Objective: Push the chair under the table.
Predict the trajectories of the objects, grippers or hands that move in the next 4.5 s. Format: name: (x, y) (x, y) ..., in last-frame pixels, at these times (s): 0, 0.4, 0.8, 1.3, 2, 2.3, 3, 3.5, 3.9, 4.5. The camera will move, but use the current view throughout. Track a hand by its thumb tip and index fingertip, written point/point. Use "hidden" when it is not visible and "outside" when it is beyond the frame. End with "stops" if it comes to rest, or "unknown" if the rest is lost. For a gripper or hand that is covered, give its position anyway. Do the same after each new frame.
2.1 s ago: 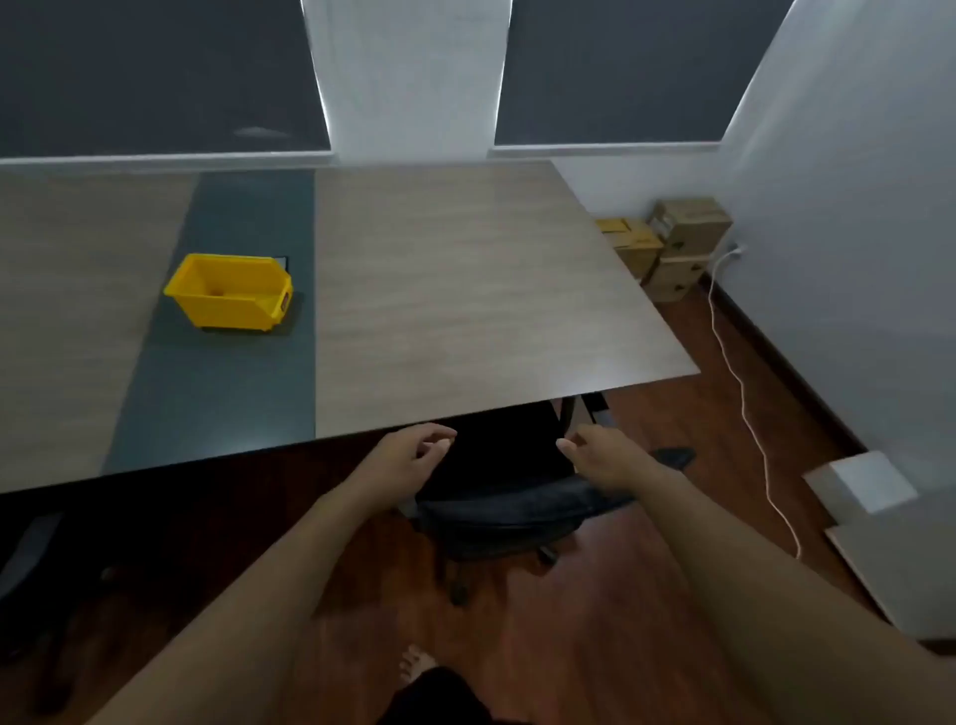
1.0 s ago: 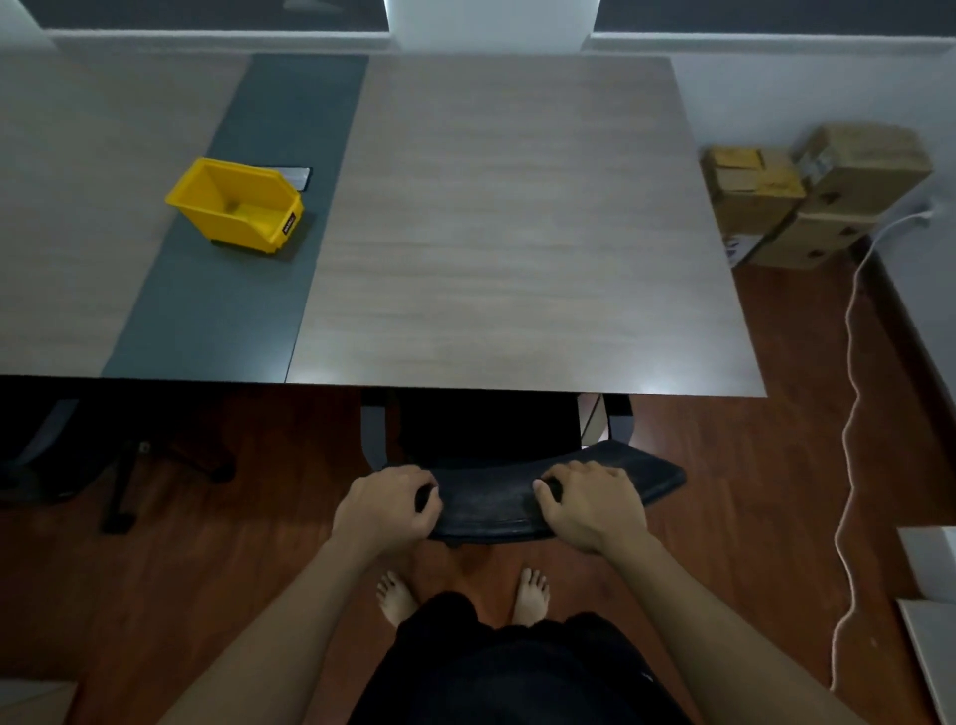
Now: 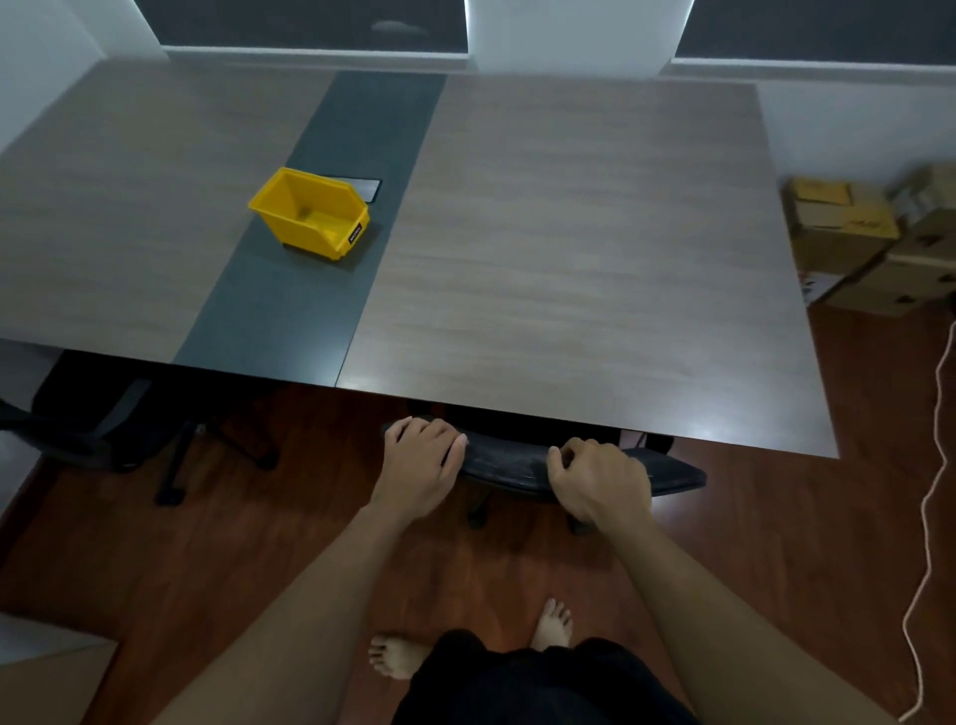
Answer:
black wheeled office chair: (523, 463) (489, 470) (579, 460) stops
black wheeled office chair: (87, 416) (87, 416) (87, 416) (87, 416) (87, 416) (87, 416) outside outside outside (6, 368)
left hand: (455, 435)/(460, 445) (432, 439)/(431, 425) (188, 469)/(196, 450) outside outside outside outside outside outside outside
right hand: (555, 448)/(569, 466) (506, 427)/(538, 453) (262, 426)/(320, 417) outside/(68, 486) outside outside outside outside outside outside

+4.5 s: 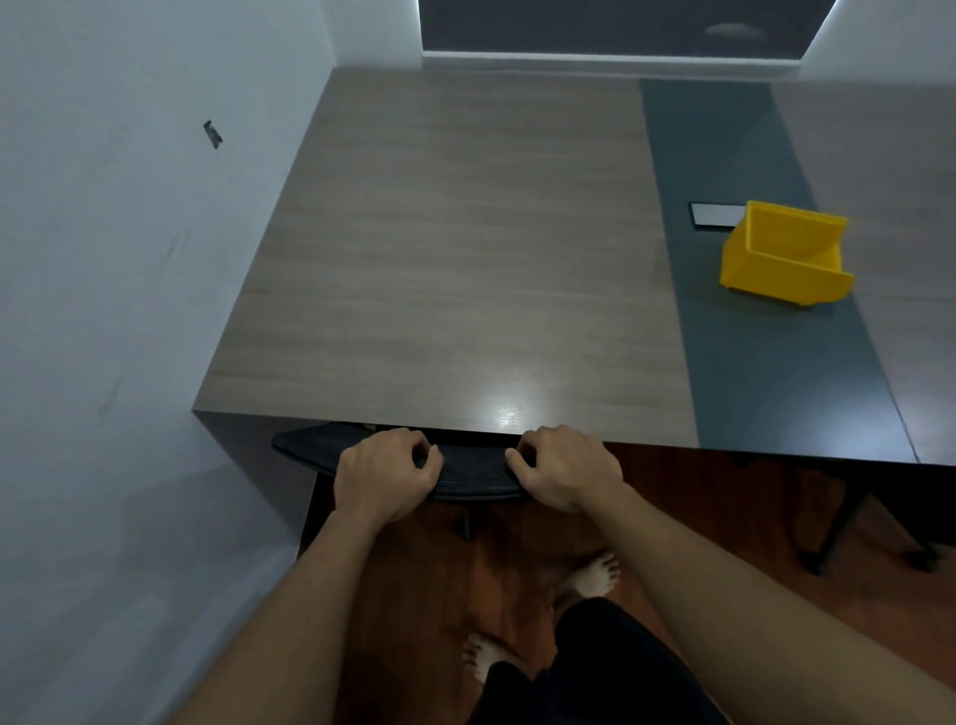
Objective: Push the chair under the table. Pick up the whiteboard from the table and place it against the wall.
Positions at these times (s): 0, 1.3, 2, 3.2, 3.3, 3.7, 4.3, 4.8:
black wheeled office chair: (466, 469) (402, 479) stops
left hand: (437, 445)/(423, 456) (792, 469)/(756, 443) (825, 436)/(781, 401) (750, 419)/(747, 381) (749, 419)/(745, 381) (746, 419)/(742, 381) (744, 409)/(742, 371) (744, 406)/(741, 368)
right hand: (508, 449)/(528, 455) (943, 474)/(913, 468) (909, 428)/(900, 407) (828, 425)/(849, 387) (829, 425)/(848, 388) (827, 424)/(844, 386) (824, 413)/(841, 376) (823, 411)/(841, 374)

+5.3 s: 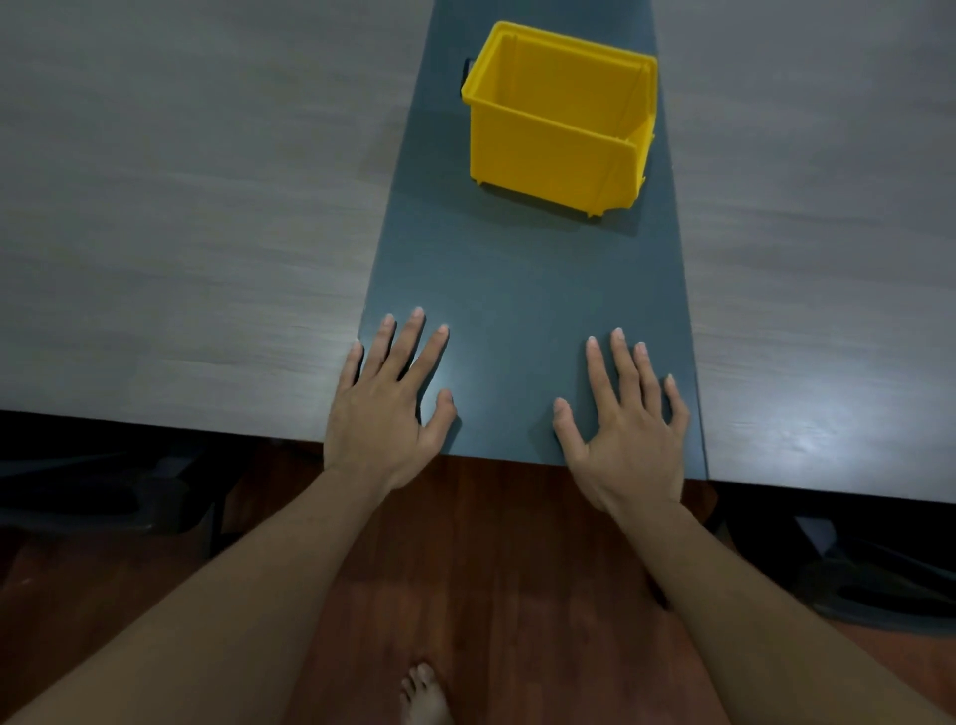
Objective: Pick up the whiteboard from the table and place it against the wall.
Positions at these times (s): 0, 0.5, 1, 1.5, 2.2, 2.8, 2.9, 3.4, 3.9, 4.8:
left hand: (442, 391)/(436, 325) (348, 394)/(335, 339) (268, 382)/(260, 327) outside unknown
right hand: (564, 402)/(601, 340) (654, 466)/(692, 407) (750, 437)/(760, 384) (427, 165)/(461, 165) unknown

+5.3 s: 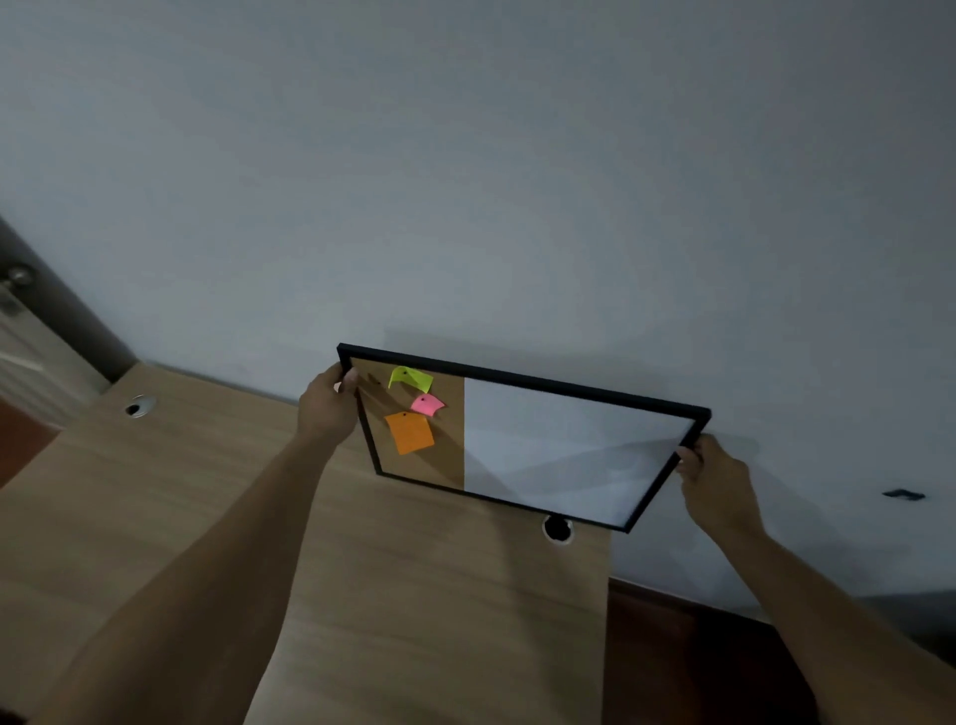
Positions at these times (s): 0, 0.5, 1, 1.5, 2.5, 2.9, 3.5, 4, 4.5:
black-framed whiteboard with cork panel: (515, 441) (627, 520) (809, 615) outside outside outside outside outside outside
left hand: (351, 370)/(356, 368) (448, 410)/(450, 415) (647, 469)/(633, 472) (830, 506)/(790, 500) (945, 479)/outside (927, 458)/(916, 466) outside outside outside
right hand: (690, 455)/(689, 468) (911, 623)/(905, 621) outside outside outside outside outside outside outside

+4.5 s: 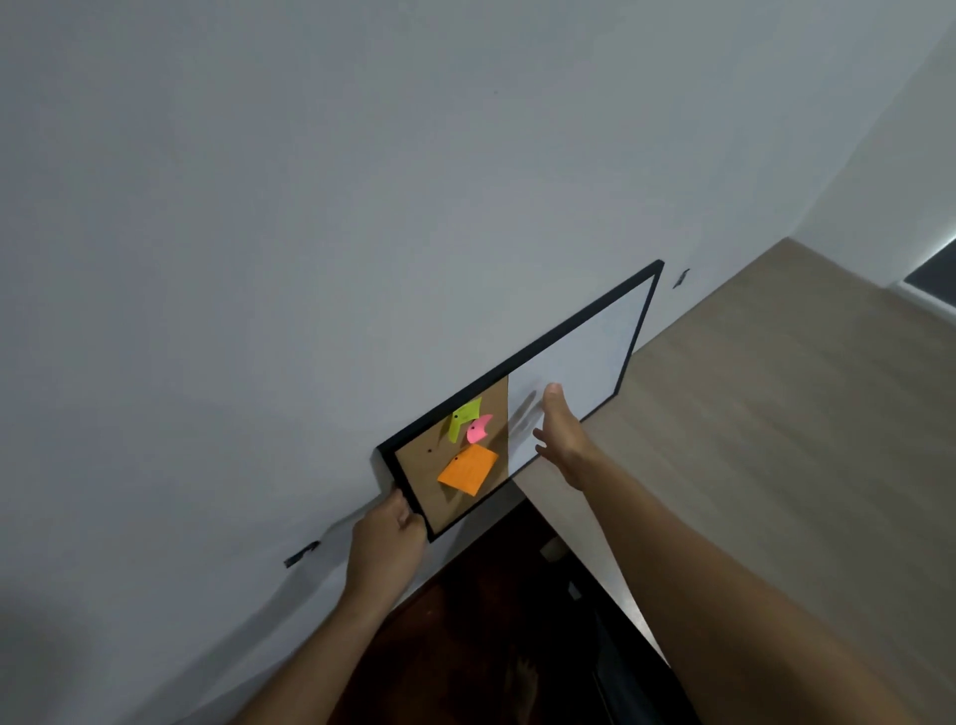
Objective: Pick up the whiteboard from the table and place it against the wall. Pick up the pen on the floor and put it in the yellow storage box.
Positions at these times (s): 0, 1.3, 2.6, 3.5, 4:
black-framed whiteboard with cork panel: (526, 401) (589, 349) (590, 342) (590, 342) hidden
left hand: (409, 523)/(434, 505) (519, 430)/(508, 409) (577, 614)/(600, 601) outside unknown
right hand: (554, 381)/(556, 387) (630, 328)/(623, 334) (762, 632)/(749, 624) unknown

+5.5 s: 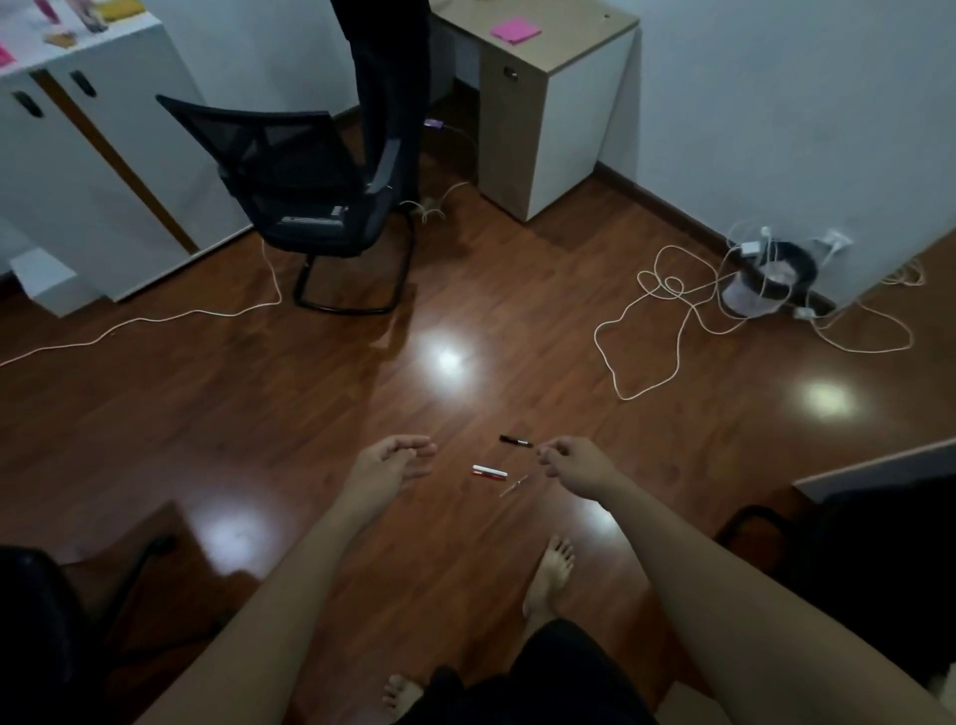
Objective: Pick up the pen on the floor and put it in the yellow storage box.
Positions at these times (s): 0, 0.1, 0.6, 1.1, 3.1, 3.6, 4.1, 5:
black marker: (515, 441) (515, 441) (515, 441) (515, 441) hidden (500, 346) (466, 347) (285, 632)
slim silver pen: (514, 486) (514, 486) (514, 486) (514, 486) hidden (482, 416) (445, 437) (278, 694)
left hand: (408, 458)/(425, 452) (422, 439)/(437, 434) (454, 395)/(464, 394) (464, 390)/(474, 391) unknown
right hand: (550, 456)/(544, 465) (558, 435)/(551, 443) (572, 386)/(569, 389) (565, 376)/(563, 381) unknown

